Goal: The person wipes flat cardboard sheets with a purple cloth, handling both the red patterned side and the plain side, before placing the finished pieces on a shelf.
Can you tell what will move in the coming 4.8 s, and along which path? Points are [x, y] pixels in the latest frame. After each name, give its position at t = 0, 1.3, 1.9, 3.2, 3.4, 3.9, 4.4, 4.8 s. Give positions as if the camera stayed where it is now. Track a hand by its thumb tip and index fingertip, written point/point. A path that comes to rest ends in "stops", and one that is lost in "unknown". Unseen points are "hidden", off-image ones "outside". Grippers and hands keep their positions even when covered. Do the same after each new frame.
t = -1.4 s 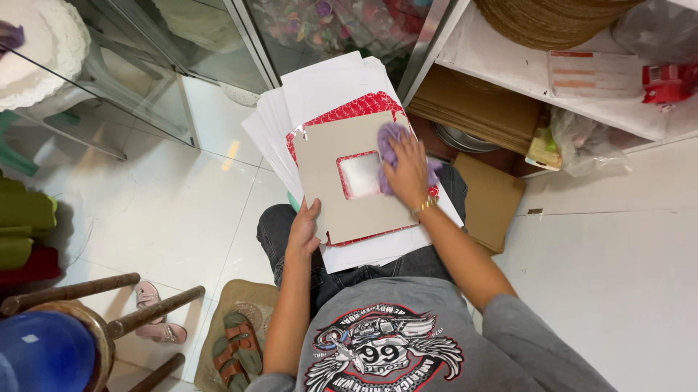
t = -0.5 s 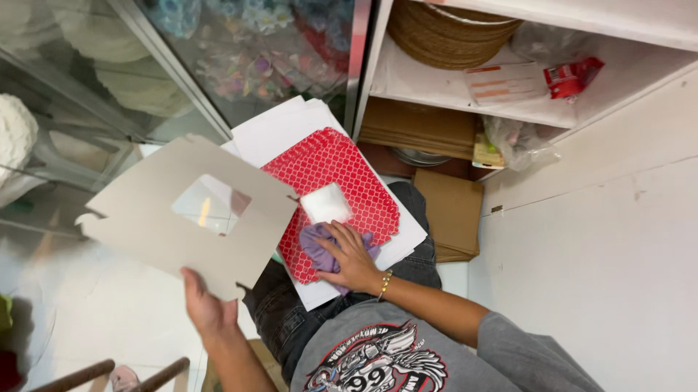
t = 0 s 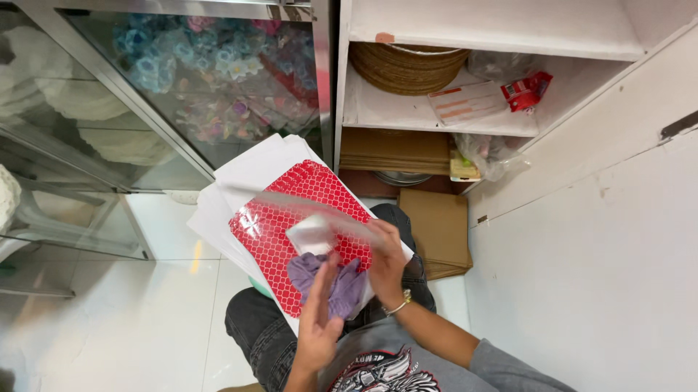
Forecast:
purple cloth: [325, 283] [323, 282] [323, 280] [325, 281] [324, 284] [339, 285] [327, 269] [305, 219]
red patterned cardboard sheet with window: [311, 212] outside outside outside outside hidden hidden hidden
left hand: [339, 323]/[322, 268] [339, 275]/[335, 265] [339, 275]/[335, 267] [343, 276]/[340, 267] [342, 276]/[338, 267] [307, 278]/[304, 267] [276, 275]/[251, 266] [275, 276]/[248, 266]
right hand: [372, 254]/[367, 238] outside outside outside outside [318, 252]/[308, 223] [313, 279]/[300, 265] [293, 209]/[294, 191]

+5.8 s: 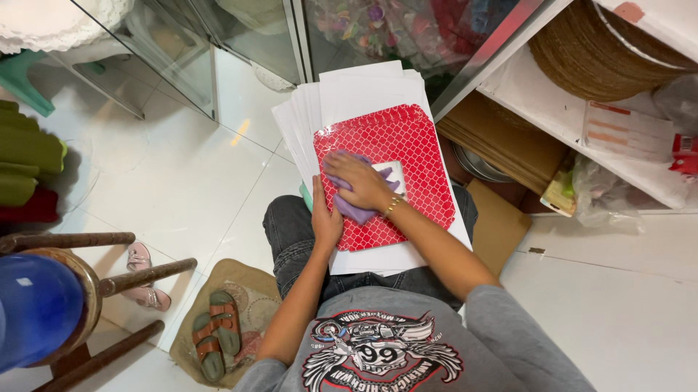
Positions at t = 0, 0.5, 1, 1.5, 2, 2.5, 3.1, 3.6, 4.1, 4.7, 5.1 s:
purple cloth: [356, 189] [381, 157] [411, 166] [420, 217] [352, 218] [344, 188] [377, 172] [428, 211] [493, 239] [496, 233] [504, 208]
red patterned cardboard sheet with window: [384, 179] [384, 179] [384, 179] [384, 179] [384, 179] [384, 179] [384, 179] [385, 182] [380, 180] [401, 187] [387, 169]
left hand: [338, 199]/[319, 176] [342, 196]/[321, 173] [340, 198]/[323, 175] [338, 197]/[323, 176] [320, 192]/[322, 172] [327, 192]/[322, 171] [329, 198]/[329, 171] [347, 194]/[329, 175] [332, 192]/[317, 182] [342, 200]/[346, 200] [358, 207]/[334, 174]
right hand: [334, 192]/[319, 172] [366, 148]/[383, 118] [395, 164]/[394, 143] [411, 210]/[420, 189] [333, 217]/[329, 191] [323, 177]/[319, 155] [353, 173]/[366, 154] [414, 218]/[413, 198] [507, 234]/[513, 223] [510, 230]/[515, 219] [499, 206]/[504, 192]

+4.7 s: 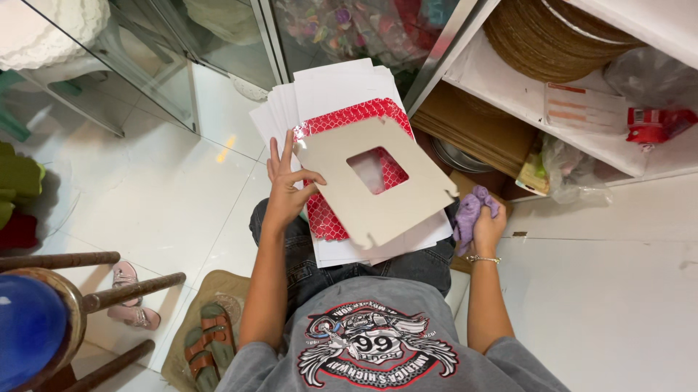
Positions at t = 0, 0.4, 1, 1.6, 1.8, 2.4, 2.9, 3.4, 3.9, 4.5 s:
purple cloth: [472, 215] [477, 189] [375, 170] [364, 137] [372, 148] [372, 166] [421, 190] [451, 202] [426, 184] [379, 195]
red patterned cardboard sheet with window: [376, 174] [362, 162] [363, 166] [365, 167] [365, 167] [369, 167] [370, 167] [371, 173] [382, 172] [441, 146]
left hand: [320, 189]/[323, 188] [338, 199]/[312, 168] [344, 202]/[326, 172] [345, 200]/[325, 170] [345, 199]/[326, 170] [332, 191]/[326, 168] [343, 195]/[328, 170] [358, 250]/[353, 212] [301, 225]/[298, 222] [334, 202]/[316, 153]
right hand: [485, 211]/[489, 200] [471, 187]/[475, 173] [363, 177]/[356, 157] [342, 136]/[342, 125] [353, 143]/[360, 126] [357, 167]/[363, 148] [404, 189]/[408, 173] [440, 189]/[444, 181] [432, 182]/[432, 170] [460, 215]/[458, 205]

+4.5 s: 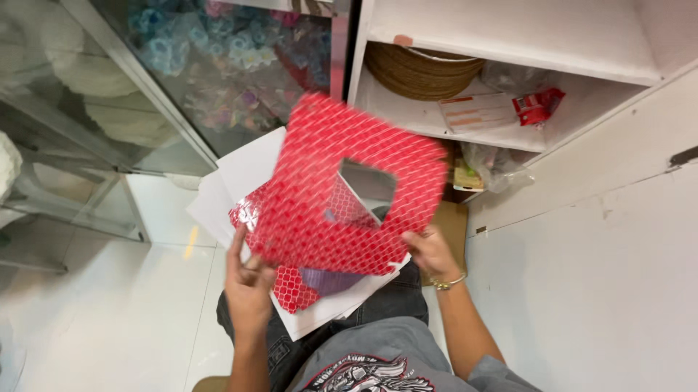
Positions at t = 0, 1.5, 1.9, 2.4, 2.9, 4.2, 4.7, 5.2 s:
purple cloth: [329, 280] [329, 280] [329, 280] [329, 280] [302, 235] [301, 188] [275, 218] [299, 259]
red patterned cardboard sheet with window: [354, 191] outside outside outside hidden hidden hidden hidden
left hand: [274, 274]/[244, 234] [339, 257]/[294, 234] [339, 256]/[296, 235] [326, 259]/[296, 239] [282, 263]/[251, 251] [279, 265]/[248, 253] stops
right hand: [404, 240]/[399, 231] outside outside [347, 166]/[345, 163] [293, 268]/[286, 246] [295, 204]/[292, 185] [270, 237]/[272, 223] [292, 277]/[278, 267]

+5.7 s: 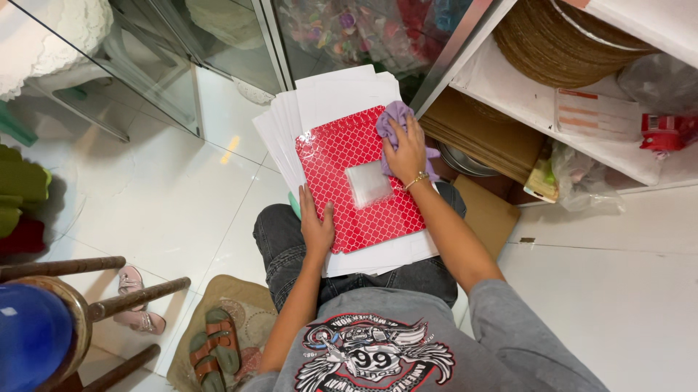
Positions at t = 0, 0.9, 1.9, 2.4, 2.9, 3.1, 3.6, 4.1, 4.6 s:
purple cloth: [400, 135] [325, 163] [346, 231] [421, 181] [368, 238] [383, 233] [433, 227] [516, 209] [420, 163]
red patterned cardboard sheet with window: [366, 182] [366, 182] [366, 182] [366, 182] [366, 182] [371, 181] [375, 183] [392, 164] [378, 167]
left hand: [330, 207]/[306, 187] [314, 206]/[306, 184] [368, 160]/[373, 149] [359, 165]/[368, 149] [357, 158]/[353, 133] [363, 159]/[352, 126] [357, 154]/[354, 129] [384, 226]/[392, 225] [365, 220]/[345, 193]
right hand: [381, 143]/[387, 121] [300, 177]/[308, 158] [320, 245]/[324, 229] [397, 176]/[411, 168] [344, 251]/[351, 239] [376, 243]/[377, 234] [431, 230]/[427, 230] [541, 205]/[534, 206] [414, 166]/[423, 141]

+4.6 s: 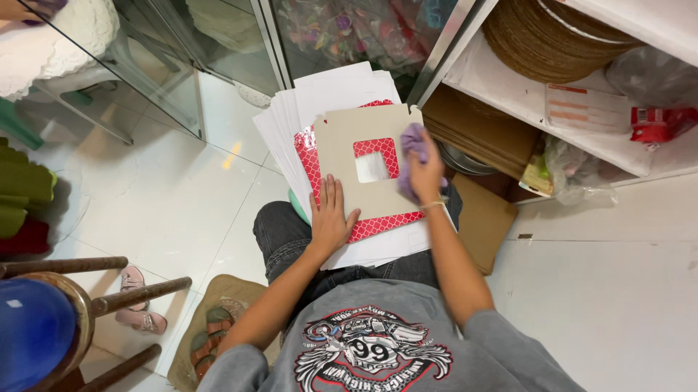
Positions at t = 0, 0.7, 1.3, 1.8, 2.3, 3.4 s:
purple cloth: [414, 158] [381, 135] [396, 136] [428, 202] [473, 212] [474, 205]
red patterned cardboard sheet with window: [374, 162] [373, 164] [372, 164] [375, 162] [372, 171] [386, 178]
left hand: [361, 213]/[342, 186] [363, 216]/[341, 187] [363, 214]/[340, 185] [366, 216]/[342, 186] [360, 251]/[349, 215] [369, 236]/[370, 230]
right hand: [408, 159]/[416, 135] [359, 140]/[365, 121] [375, 140]/[381, 124] [408, 213]/[405, 194] [467, 215]/[470, 204] [468, 210]/[476, 198]

